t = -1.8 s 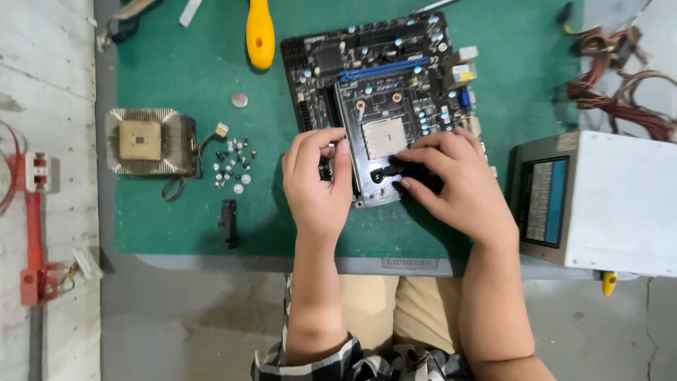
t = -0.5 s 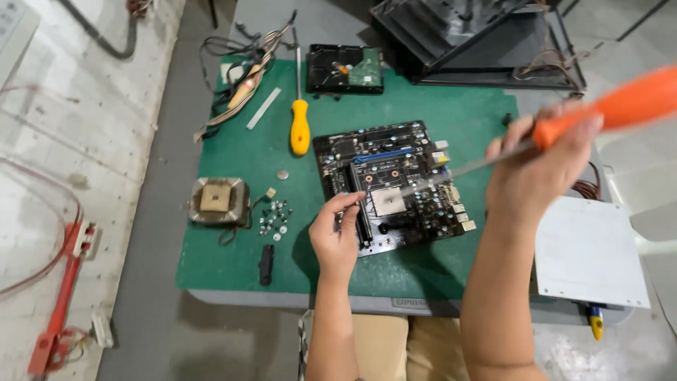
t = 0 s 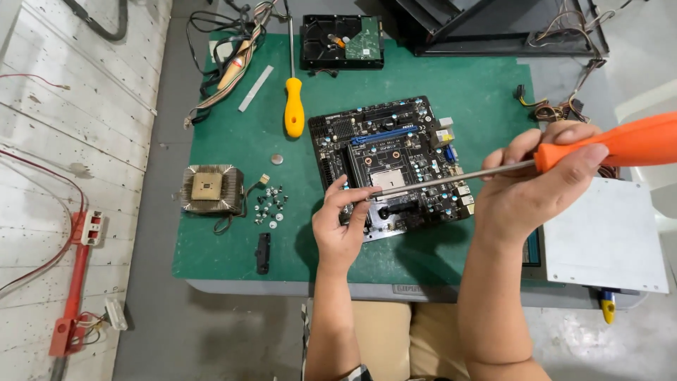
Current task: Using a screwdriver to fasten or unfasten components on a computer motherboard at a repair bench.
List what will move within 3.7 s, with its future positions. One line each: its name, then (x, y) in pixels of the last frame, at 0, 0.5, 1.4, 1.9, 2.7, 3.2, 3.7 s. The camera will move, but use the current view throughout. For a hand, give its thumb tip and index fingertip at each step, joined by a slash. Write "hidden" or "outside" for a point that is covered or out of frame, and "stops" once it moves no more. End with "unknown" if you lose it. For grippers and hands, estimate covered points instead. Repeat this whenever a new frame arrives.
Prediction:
orange-handled screwdriver: (561, 155) (550, 151) (562, 177) (550, 172) (536, 184) (515, 147) (470, 143)
left hand: (367, 203)/(365, 197) (378, 201)/(377, 199) (400, 211)/(404, 208) (401, 211)/(405, 212) stops
right hand: (601, 154)/(557, 143) (567, 144)/(544, 138) (582, 170)/(600, 138) (568, 166)/(587, 136) (522, 176)/(578, 154) (505, 144)/(566, 118) (505, 136)/(534, 88)

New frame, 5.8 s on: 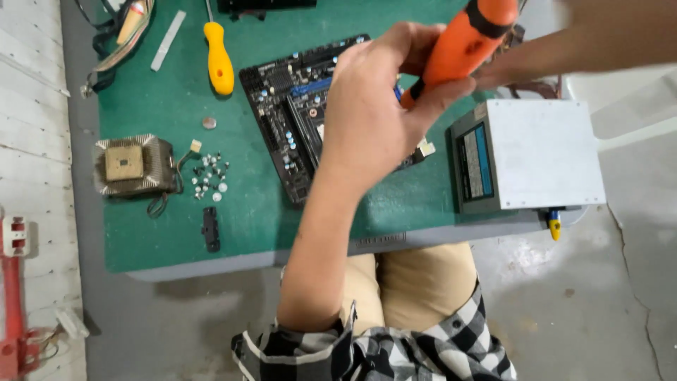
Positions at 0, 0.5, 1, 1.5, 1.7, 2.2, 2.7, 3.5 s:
orange-handled screwdriver: (444, 66) (438, 58) (406, 67) (419, 90) (416, 104) (438, 65) (429, 85) (418, 111)
left hand: (468, 85)/(445, 48) (455, 88)/(430, 14) (433, 98)/(400, 28) (429, 110)/(416, 70) (455, 121)/(431, 47) (441, 112)/(416, 62) (446, 118)/(404, 51) (365, 170)/(349, 141)

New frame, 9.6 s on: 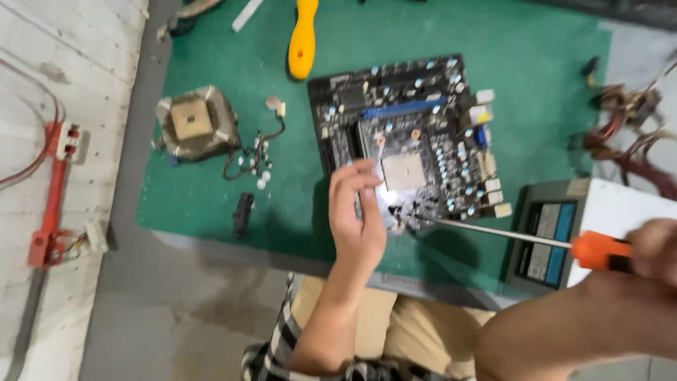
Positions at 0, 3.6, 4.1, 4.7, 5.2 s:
orange-handled screwdriver: (587, 250) (611, 256) (584, 310) (597, 281) (637, 248)
right hand: outside/(659, 270) (665, 261)/(552, 222) (552, 324)/(569, 281) (548, 298)/(598, 269) (595, 243)/(622, 222)

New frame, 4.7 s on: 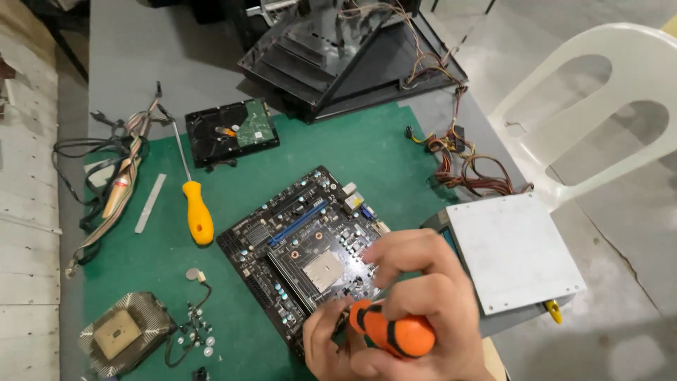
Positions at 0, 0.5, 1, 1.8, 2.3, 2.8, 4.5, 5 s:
orange-handled screwdriver: (381, 325) (388, 294) (431, 295) (417, 289) (393, 280) (404, 268) (589, 192) (479, 304)
black motherboard: (309, 254) (309, 254) (309, 254) (309, 254) (309, 254) (309, 254) (336, 244) (334, 245)
left hand: (357, 314)/(340, 304) (358, 306)/(356, 290) (340, 309)/(351, 299) (356, 305)/(345, 297) (268, 315)/(273, 301) (365, 296)/(342, 275) (280, 300)/(280, 287) (279, 301)/(269, 291)
right hand: (354, 356)/(383, 314) (364, 304)/(376, 280) (423, 269)/(412, 250) (459, 311)/(442, 246) (456, 329)/(412, 254) (440, 300)/(423, 237) (640, 226)/(598, 202) (517, 380)/outside

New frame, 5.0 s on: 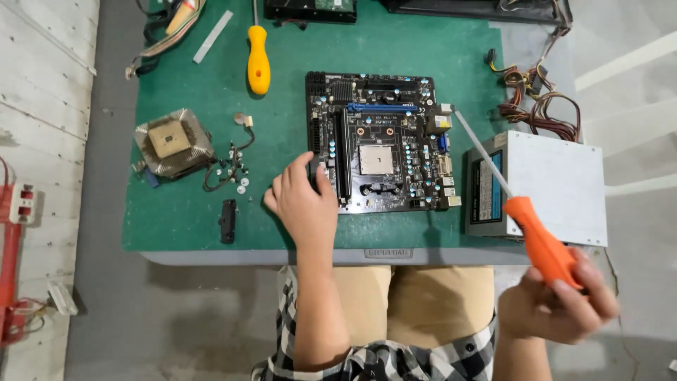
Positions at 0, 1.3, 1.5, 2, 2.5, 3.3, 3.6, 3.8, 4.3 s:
orange-handled screwdriver: (520, 212) (566, 257) (630, 252) (530, 190) (479, 142) (470, 148) stops
black motherboard: (378, 144) (377, 153) (373, 152) (369, 156) (353, 169) (342, 175) (342, 178) (347, 181) (356, 196)
left hand: (320, 168)/(312, 157) (319, 144)/(314, 142) (319, 143)/(312, 141) (326, 153)/(314, 154) (321, 180)/(301, 186) (301, 197)/(291, 205) (308, 198)/(297, 212) (310, 204)/(302, 221) (229, 255)/(216, 253)
right hand: (535, 276)/(561, 283) (598, 337)/(627, 342) (657, 329)/outside (531, 238)/(543, 257) (470, 173)/(468, 178) (455, 228)/(478, 207) (401, 242)/(390, 226) (405, 224)/(400, 215) (432, 225)/(430, 225)

